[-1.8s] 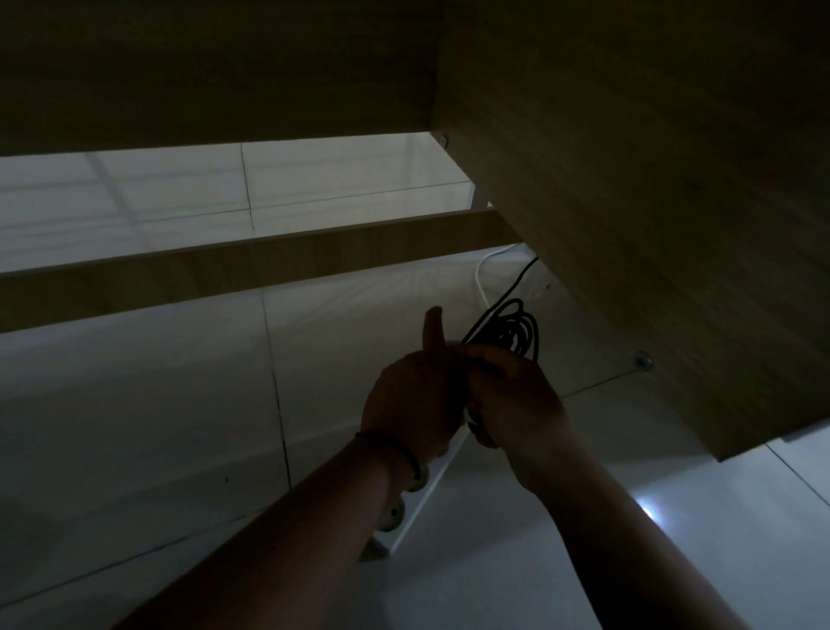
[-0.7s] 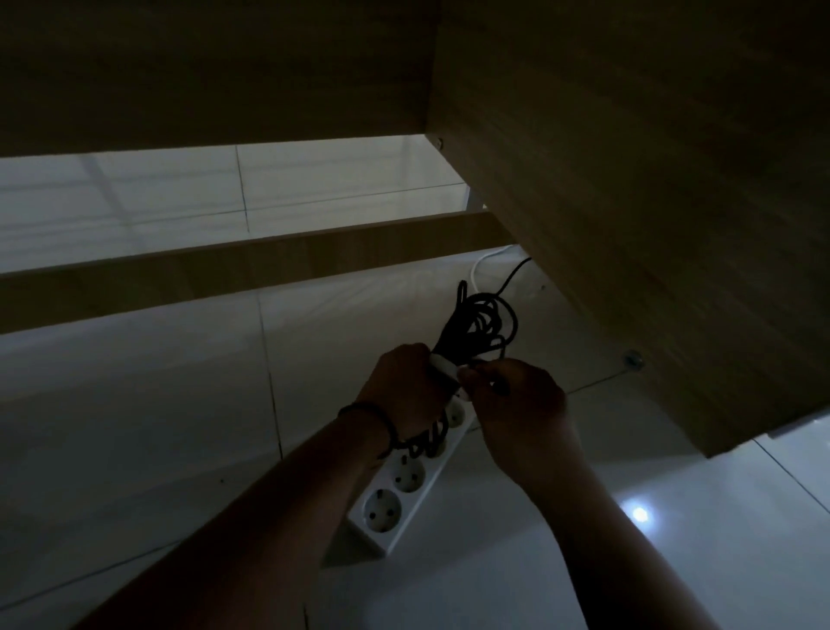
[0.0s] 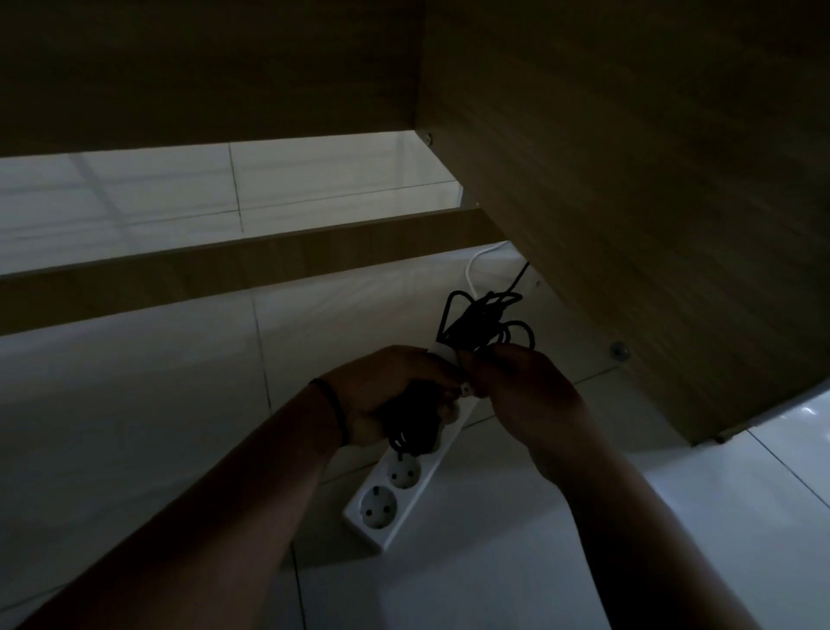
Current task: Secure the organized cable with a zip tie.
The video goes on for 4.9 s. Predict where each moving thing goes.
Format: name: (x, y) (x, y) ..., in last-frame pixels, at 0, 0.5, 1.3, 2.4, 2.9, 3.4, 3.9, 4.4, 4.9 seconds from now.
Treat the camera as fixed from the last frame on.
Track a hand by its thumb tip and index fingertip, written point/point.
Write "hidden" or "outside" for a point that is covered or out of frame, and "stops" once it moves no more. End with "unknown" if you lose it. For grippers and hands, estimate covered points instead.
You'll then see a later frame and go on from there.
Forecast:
left hand: (464, 382)/(476, 388) (456, 358)/(476, 366) (453, 346)/(473, 365) (425, 344)/(457, 361) unknown
right hand: (457, 339)/(454, 373) (468, 339)/(480, 365) (460, 343)/(452, 370) (461, 321)/(457, 345) (451, 314)/(466, 349) (451, 308)/(476, 349) (458, 327)/(450, 350) (465, 342)/(474, 365) (455, 321)/(472, 358)

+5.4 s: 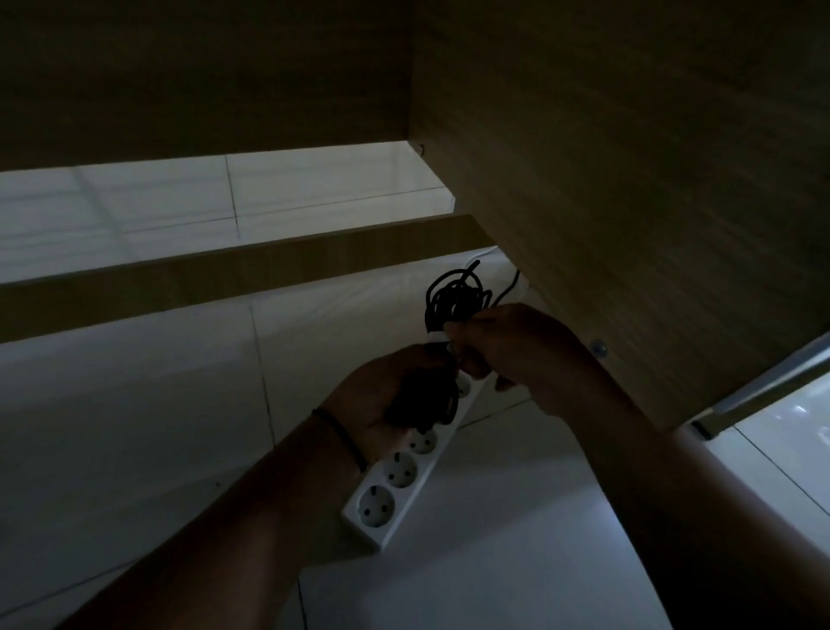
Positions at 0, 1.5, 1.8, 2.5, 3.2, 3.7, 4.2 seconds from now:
bundled black cable: (441, 351) (442, 341) (444, 337) (433, 338) (424, 346) (427, 346) (436, 352)
left hand: (440, 355)/(468, 362) (439, 348)/(449, 357) (434, 338)/(464, 345) (425, 338)/(456, 342) (425, 334)/(443, 352) (423, 329)/(450, 343) (456, 325)/(437, 367)
right hand: (445, 326)/(457, 353) (453, 335)/(450, 363) (447, 337)/(451, 364) (438, 325)/(438, 342) (437, 330)/(442, 350) (440, 334)/(424, 353) (444, 342)/(431, 350)

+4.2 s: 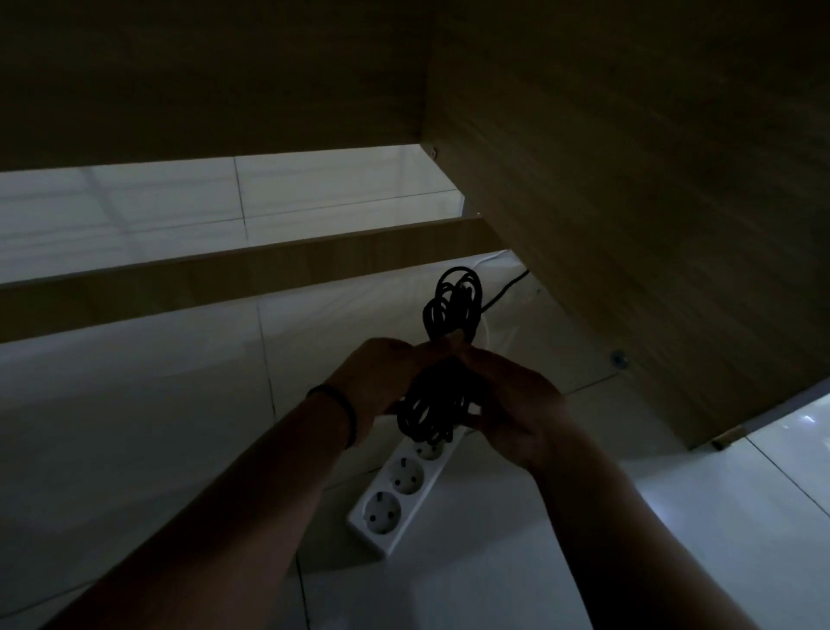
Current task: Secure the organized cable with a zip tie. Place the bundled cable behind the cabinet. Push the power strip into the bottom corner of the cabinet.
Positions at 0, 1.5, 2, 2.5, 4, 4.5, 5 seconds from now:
bundled black cable: (445, 357) (347, 218) (340, 230) (393, 276) (393, 276) hidden hidden
white cable tie: (453, 338) hidden hidden hidden (459, 288) hidden hidden
white power strip: (423, 457) (423, 457) (423, 457) (423, 457) (545, 422) (660, 382) (661, 364)
left hand: (466, 331)/(445, 373) (329, 215)/(324, 204) (321, 235)/(321, 221) (324, 246)/(326, 243) (546, 418)/(568, 424) (638, 414)/(629, 415) (567, 455)/(531, 401)
right hand: (454, 348)/(440, 355) (419, 318)/(414, 304) (419, 321)/(415, 304) (439, 331)/(433, 324) (550, 484)/(562, 493) (689, 448)/(691, 411) (673, 414)/(694, 380)

